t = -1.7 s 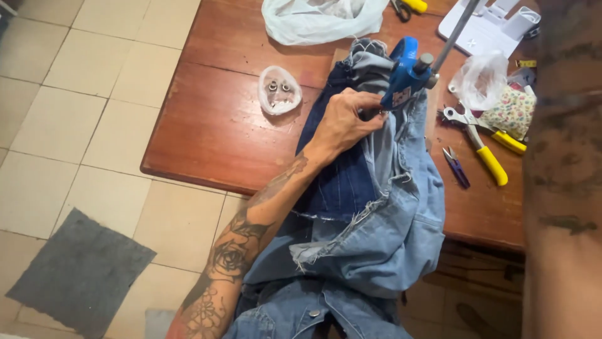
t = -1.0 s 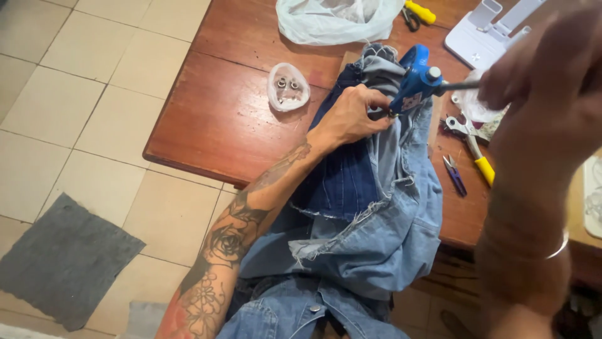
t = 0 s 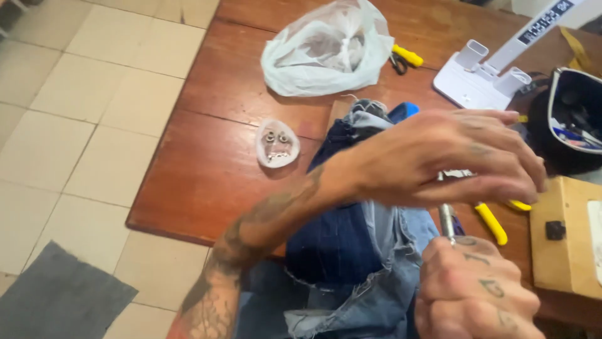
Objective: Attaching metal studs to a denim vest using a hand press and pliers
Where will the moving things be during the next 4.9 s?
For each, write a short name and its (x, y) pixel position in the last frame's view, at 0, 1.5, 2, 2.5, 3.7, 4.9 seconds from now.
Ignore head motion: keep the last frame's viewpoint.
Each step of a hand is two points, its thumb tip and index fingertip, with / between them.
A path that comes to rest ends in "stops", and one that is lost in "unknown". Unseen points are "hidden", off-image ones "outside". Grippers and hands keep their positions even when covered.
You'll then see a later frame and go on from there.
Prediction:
denim vest with studded star patch: (367, 240) (367, 240) (367, 240) (359, 217) (346, 250) (325, 259)
blue hand press with metal lever: (404, 113) (409, 137) (408, 142) hidden (395, 140) (395, 140)
left hand: (511, 193)/(535, 202) (432, 117)/(403, 130) (402, 85)/(413, 99) (347, 119)/(310, 108) (342, 220)/(333, 193) (275, 154)/(279, 157)

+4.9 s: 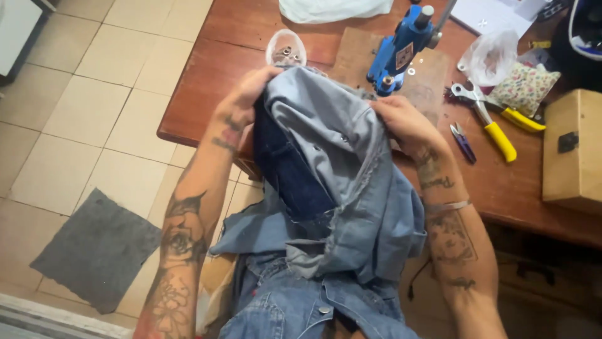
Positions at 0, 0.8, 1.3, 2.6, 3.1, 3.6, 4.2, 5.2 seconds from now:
denim vest with studded star patch: (334, 174) (335, 248) (333, 252) (328, 189) (421, 156) (391, 168) (369, 179) (499, 239)
left hand: (290, 69)/(294, 76) (245, 302)/(247, 299) (266, 249)/(263, 252) (246, 160)/(265, 114) (264, 155)/(266, 150) (247, 120)/(274, 83) (307, 185)/(310, 170) (388, 270)/(379, 258)
right hand: (363, 105)/(357, 110) (380, 330)/(365, 309) outside/(340, 332) (365, 105)/(353, 78) outside (542, 73)/(553, 67) (359, 203)/(324, 124) outside

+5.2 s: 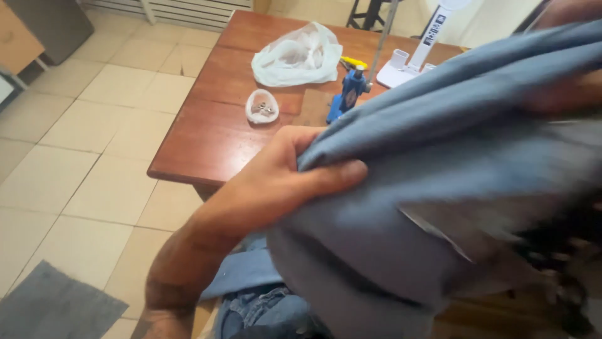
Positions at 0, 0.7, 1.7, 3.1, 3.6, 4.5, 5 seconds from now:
denim vest with studded star patch: (433, 179) (334, 191) (329, 195) (339, 181) (336, 178) (343, 178) (344, 178)
purple thread snips: (399, 149) (399, 149) (405, 150) (336, 213) (308, 207) (293, 201) (293, 200)
left hand: (358, 169)/(352, 177) (284, 182)/(282, 184) (279, 199)/(278, 198) (288, 188)/(287, 189) (284, 186)/(284, 186) (285, 189)/(278, 189) (286, 190)/(278, 188)
right hand: (491, 102)/(498, 84) (323, 186)/(314, 166) (409, 155)/(412, 153) (336, 221)/(338, 210) (308, 213)/(316, 213) (293, 206)/(306, 209) (296, 202)/(305, 208)

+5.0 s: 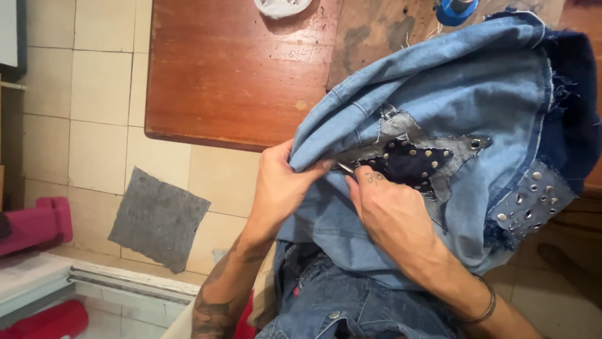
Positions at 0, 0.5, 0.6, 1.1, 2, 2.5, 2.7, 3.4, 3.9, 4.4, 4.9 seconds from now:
denim vest with studded star patch: (437, 146) (434, 147) (434, 148) (435, 148) (445, 153) (444, 164) (446, 172) (424, 204) (421, 205) (442, 200) (435, 192)
purple thread snips: (347, 169) (346, 168) (346, 168) (345, 167) hidden hidden hidden (498, 183) (493, 213) (487, 241) (428, 240)
left hand: (335, 163)/(322, 157) (328, 158)/(317, 154) (329, 158)/(318, 154) (333, 160)/(319, 158) (322, 167)/(328, 154) (332, 193)/(340, 168) (332, 199)/(342, 174) (336, 196)/(324, 208) (351, 233)/(355, 216) (398, 243)/(401, 229) (398, 249)/(404, 241)
right hand: (350, 180)/(364, 185) (347, 178)/(362, 182) (348, 178)/(361, 182) (348, 175)/(361, 180) (354, 181)/(354, 174) (355, 190)/(364, 204) (373, 192)/(382, 195) (462, 201)/(476, 194) (396, 125)/(396, 120) (469, 262)/(479, 229) (429, 261)/(447, 237)

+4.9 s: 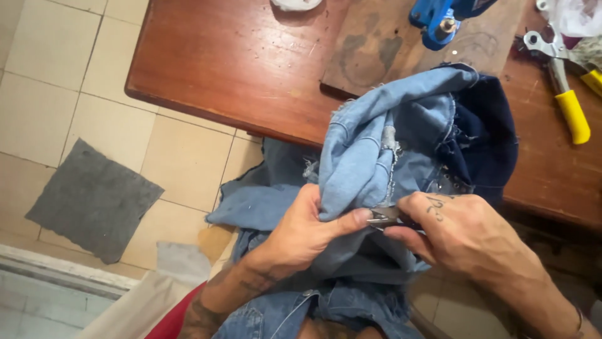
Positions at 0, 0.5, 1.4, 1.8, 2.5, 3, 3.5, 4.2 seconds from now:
denim vest with studded star patch: (404, 169) (409, 175) (407, 179) (407, 176) (403, 174) (406, 179) stops
purple thread snips: (390, 218) (386, 215) (400, 213) (401, 213) (385, 208) (410, 215) (398, 214) (425, 222)
left hand: (370, 214)/(373, 212) (370, 214)/(376, 207) (368, 214)/(375, 203) (369, 211)/(370, 213) (377, 208)/(375, 194) (373, 214)/(384, 199) stops
right hand: (390, 234)/(406, 215) (390, 234)/(415, 226) (406, 234)/(430, 228) (409, 236)/(435, 232) (387, 223)/(392, 209) (411, 233)/(424, 213) (400, 233)/(427, 230) (431, 244)/(452, 234)

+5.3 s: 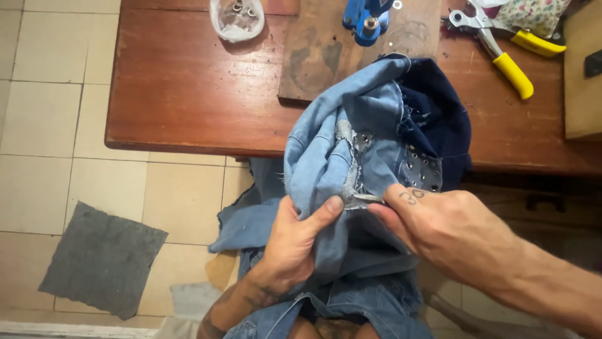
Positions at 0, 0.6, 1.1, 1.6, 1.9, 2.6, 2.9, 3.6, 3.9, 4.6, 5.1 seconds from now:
purple thread snips: (372, 199) (382, 203) (383, 205) (381, 205) (379, 209) (393, 202) (395, 214) (389, 216) (388, 214) (423, 202) (390, 215)
left hand: (338, 200)/(340, 189) (343, 204)/(349, 189) (342, 205)/(348, 192) (344, 206)/(350, 191) (346, 208)/(353, 192) (345, 211)/(351, 192) (352, 215)/(361, 192) (354, 212)/(359, 190) (357, 210)/(364, 195) (357, 216)/(364, 195) (360, 218)/(368, 195)
right hand: (373, 220)/(400, 218) (383, 225)/(424, 223) (385, 225)/(426, 223) (381, 224)/(420, 217) (385, 222)/(414, 204) (398, 222)/(415, 206) (395, 231)/(424, 221) (383, 233)/(407, 223) (381, 225)/(400, 214) (419, 221)/(420, 201) (395, 231)/(408, 214)

